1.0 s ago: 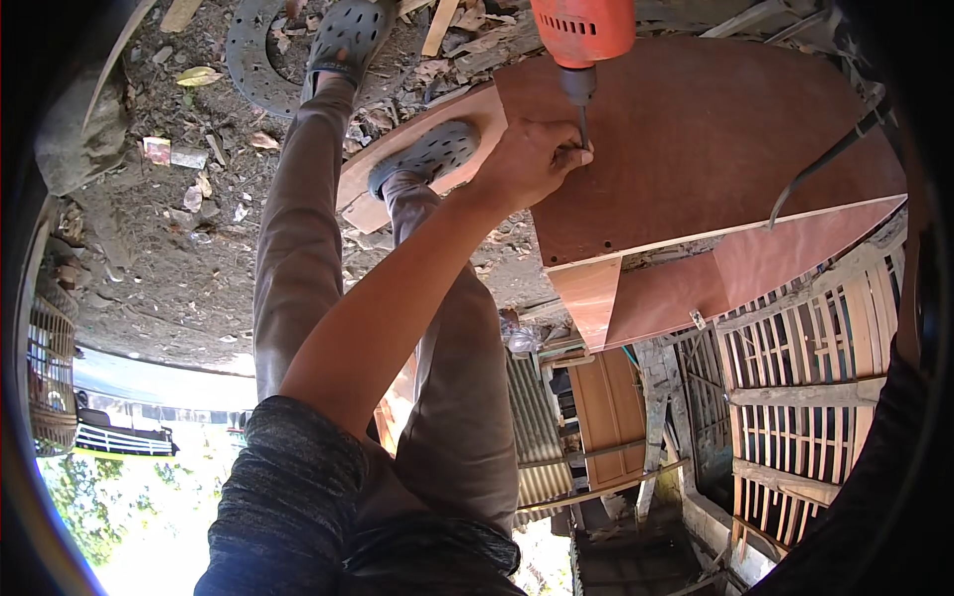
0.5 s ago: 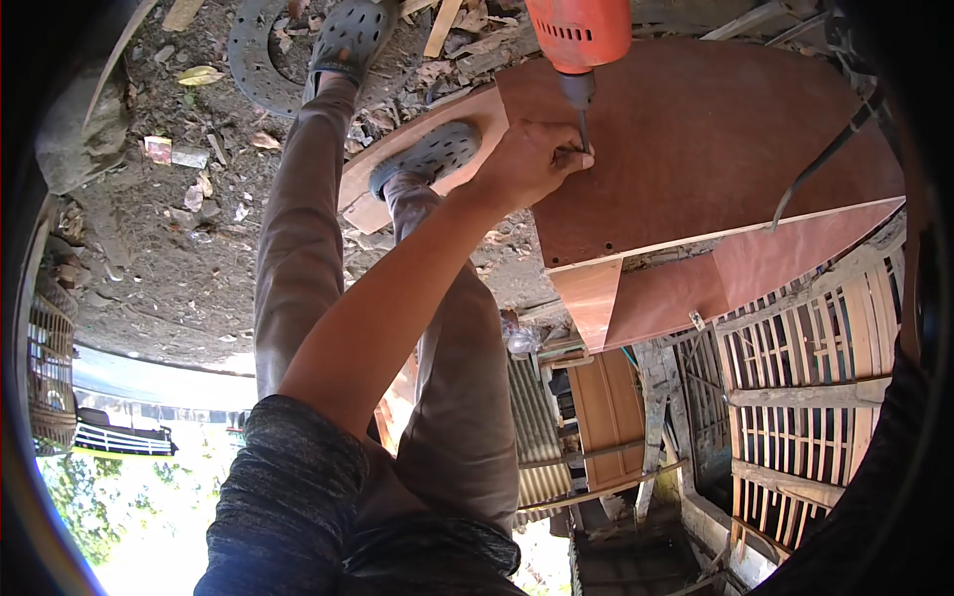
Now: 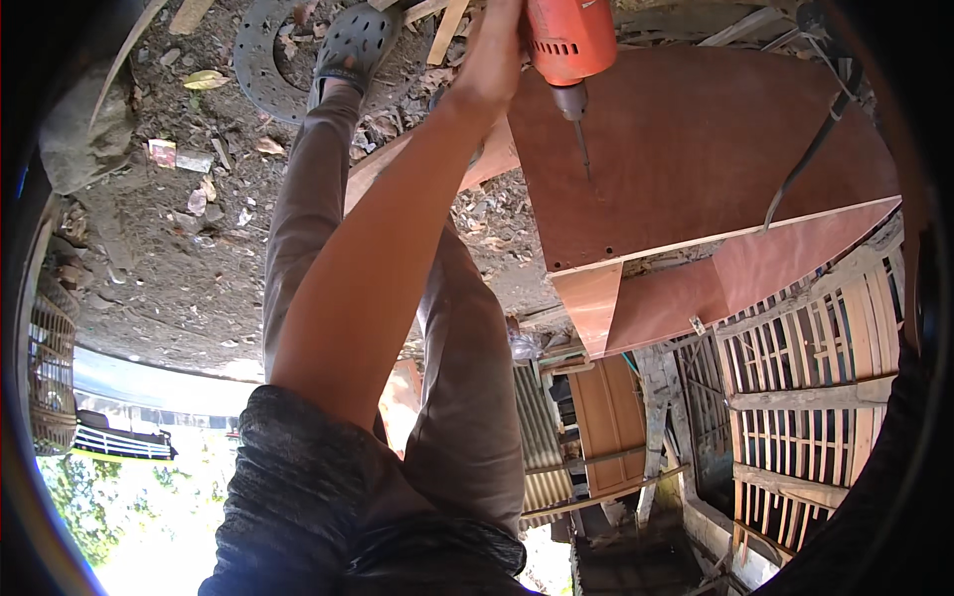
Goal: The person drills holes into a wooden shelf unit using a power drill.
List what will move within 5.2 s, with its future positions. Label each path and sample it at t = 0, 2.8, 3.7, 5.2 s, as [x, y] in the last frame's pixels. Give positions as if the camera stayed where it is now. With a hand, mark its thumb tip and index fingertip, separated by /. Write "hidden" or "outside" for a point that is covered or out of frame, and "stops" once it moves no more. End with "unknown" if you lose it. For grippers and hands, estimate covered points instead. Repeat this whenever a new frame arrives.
orange corded power drill: [569, 42] [533, 11] outside [581, 20]
left hand: outside/[559, 1] outside outside outside/[596, 12]
right hand: outside [837, 268]/[859, 248] [686, 342]/[695, 327] [680, 14]/outside

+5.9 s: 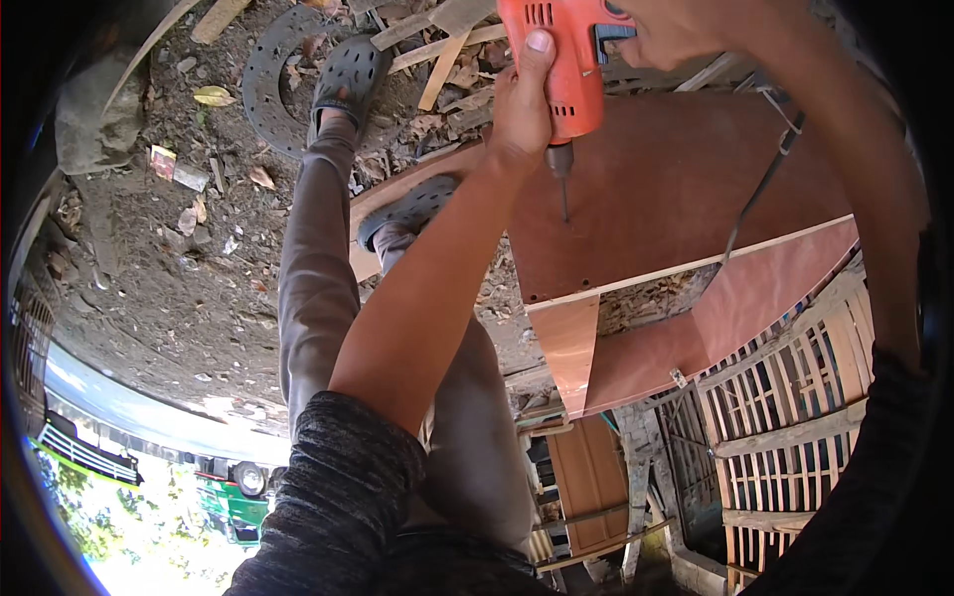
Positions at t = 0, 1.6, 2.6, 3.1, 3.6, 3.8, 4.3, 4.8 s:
orange corded power drill: [563, 67] [693, 98] [673, 394] [658, 361] [675, 307] [679, 290] [655, 327] [648, 326]
left hand: [533, 33]/[569, 50] [736, 38]/[711, 50] [470, 142]/[485, 138] [455, 136]/[484, 150] [462, 143]/[464, 161] [456, 126]/[470, 145] [433, 133]/[456, 155] [420, 130]/[447, 151]
right hand: [643, 43]/outside [777, 188]/[774, 51] [649, 471]/[670, 418] [639, 442]/[656, 387] [663, 396]/[673, 342] [673, 391]/[683, 322] [643, 423]/[658, 355] [627, 433]/[657, 358]

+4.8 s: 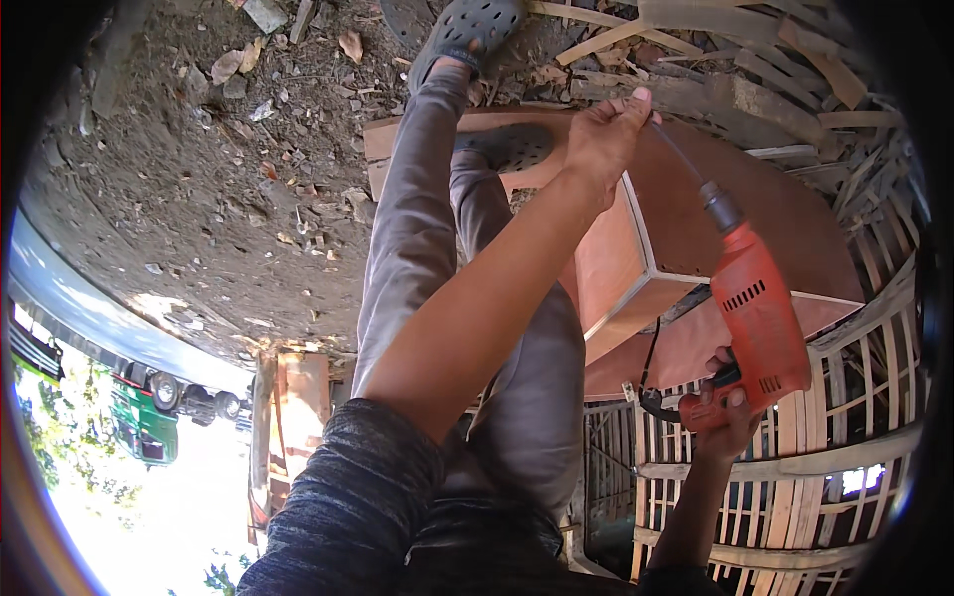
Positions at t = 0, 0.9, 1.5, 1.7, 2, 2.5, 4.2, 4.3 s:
orange corded power drill: [757, 317] [761, 305] [794, 121] [803, 97] [758, 64] [690, 64] [755, 443] [741, 457]
left hand: [647, 89]/[654, 118] [632, 92]/[634, 112] [636, 109]/[634, 115] [667, 126]/[663, 139] [641, 150]/[635, 143] [633, 156]/[633, 151] [710, 293]/[701, 280] [711, 318]/[704, 304]
right hand: [736, 393]/[746, 345] [747, 377]/[756, 331] [835, 164]/[847, 105] [850, 122]/[840, 64] [799, 65]/[791, 12] [767, 71]/[729, 9] [751, 466]/[793, 453] [733, 481]/[772, 470]

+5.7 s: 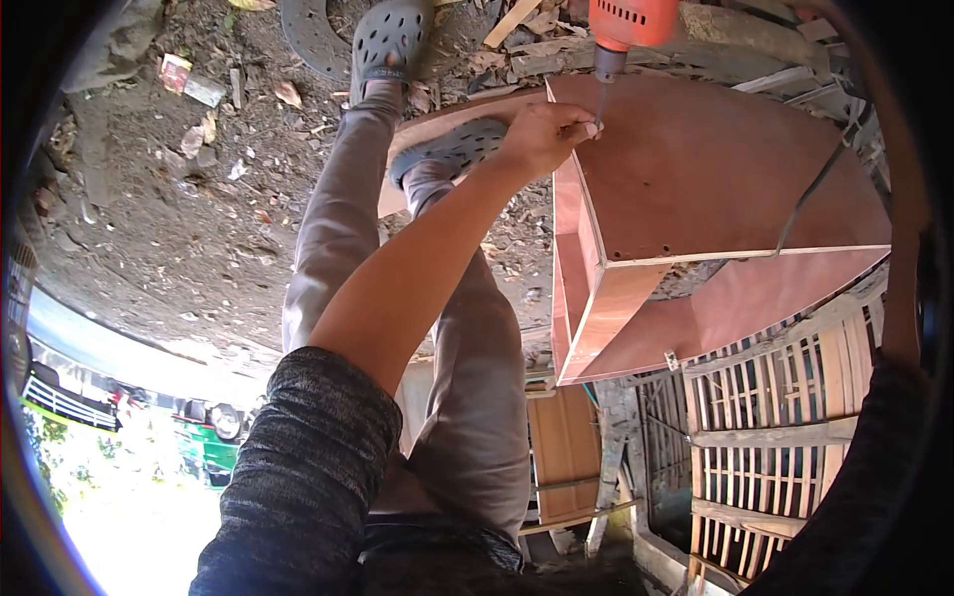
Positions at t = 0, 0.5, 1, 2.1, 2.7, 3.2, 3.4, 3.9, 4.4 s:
orange corded power drill: [632, 21] hidden hidden [607, 19] [605, 14] [609, 21] [603, 25] [632, 32] [596, 25]
left hand: [591, 131]/[592, 127] [589, 130]/[592, 126] [581, 132]/[585, 128] [608, 35]/[608, 28] outside outside [639, 4]/outside [651, 8]/outside [625, 2]/outside

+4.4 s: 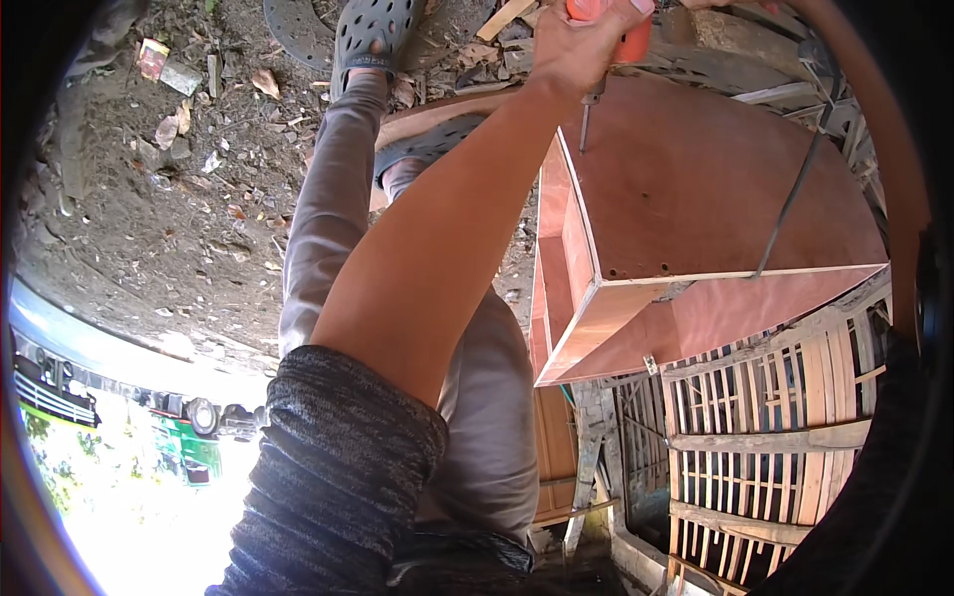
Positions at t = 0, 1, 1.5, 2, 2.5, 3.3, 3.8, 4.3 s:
orange corded power drill: [614, 25] [617, 33] [624, 40] [618, 37] [615, 38] [613, 40] [605, 45] [606, 50]
left hand: [649, 4]/outside [655, 10]/[624, 2] [664, 16]/[625, 6] [652, 13]/outside [643, 13]/[609, 8] [635, 9]/[622, 9] [624, 20]/[598, 17] [621, 15]/[615, 9]
right hand: [703, 13]/outside [706, 20]/outside [707, 16]/outside [697, 12]/outside [699, 18]/outside [689, 17]/outside [695, 33]/outside [703, 52]/outside

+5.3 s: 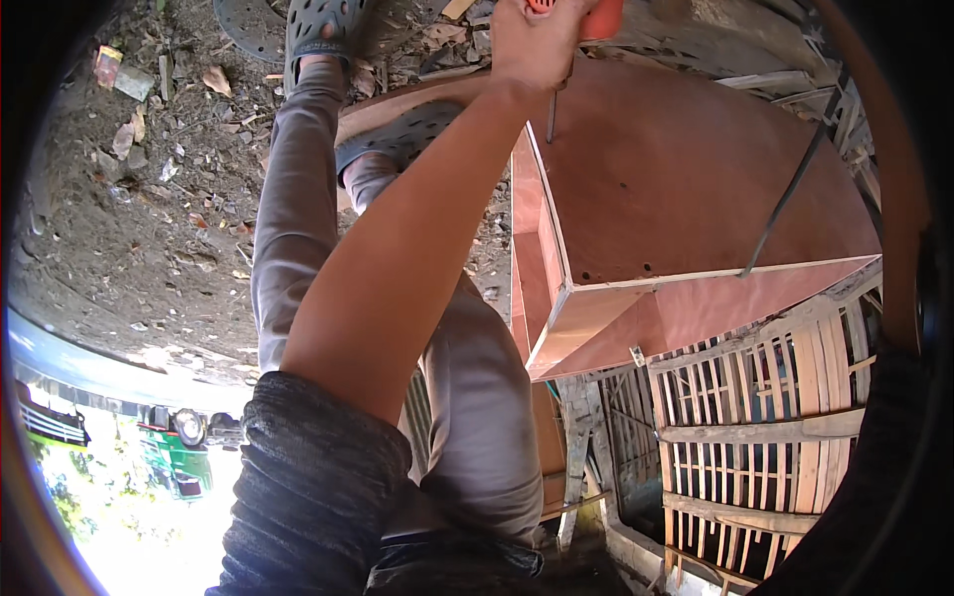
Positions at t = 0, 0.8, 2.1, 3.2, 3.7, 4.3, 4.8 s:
orange corded power drill: [581, 16] [565, 8] [784, 122] [786, 287] [676, 378] [515, 420] [468, 410]
left hand: outside outside [565, 160]/[575, 201] [560, 167]/[564, 201] [540, 138]/[554, 167] [499, 114]/[507, 144] [520, 89]/[492, 95]
right hand: outside outside [823, 177]/[828, 142] [776, 333]/[801, 320] [658, 412]/[681, 393] [504, 443]/[512, 428] [445, 426]/[430, 419]

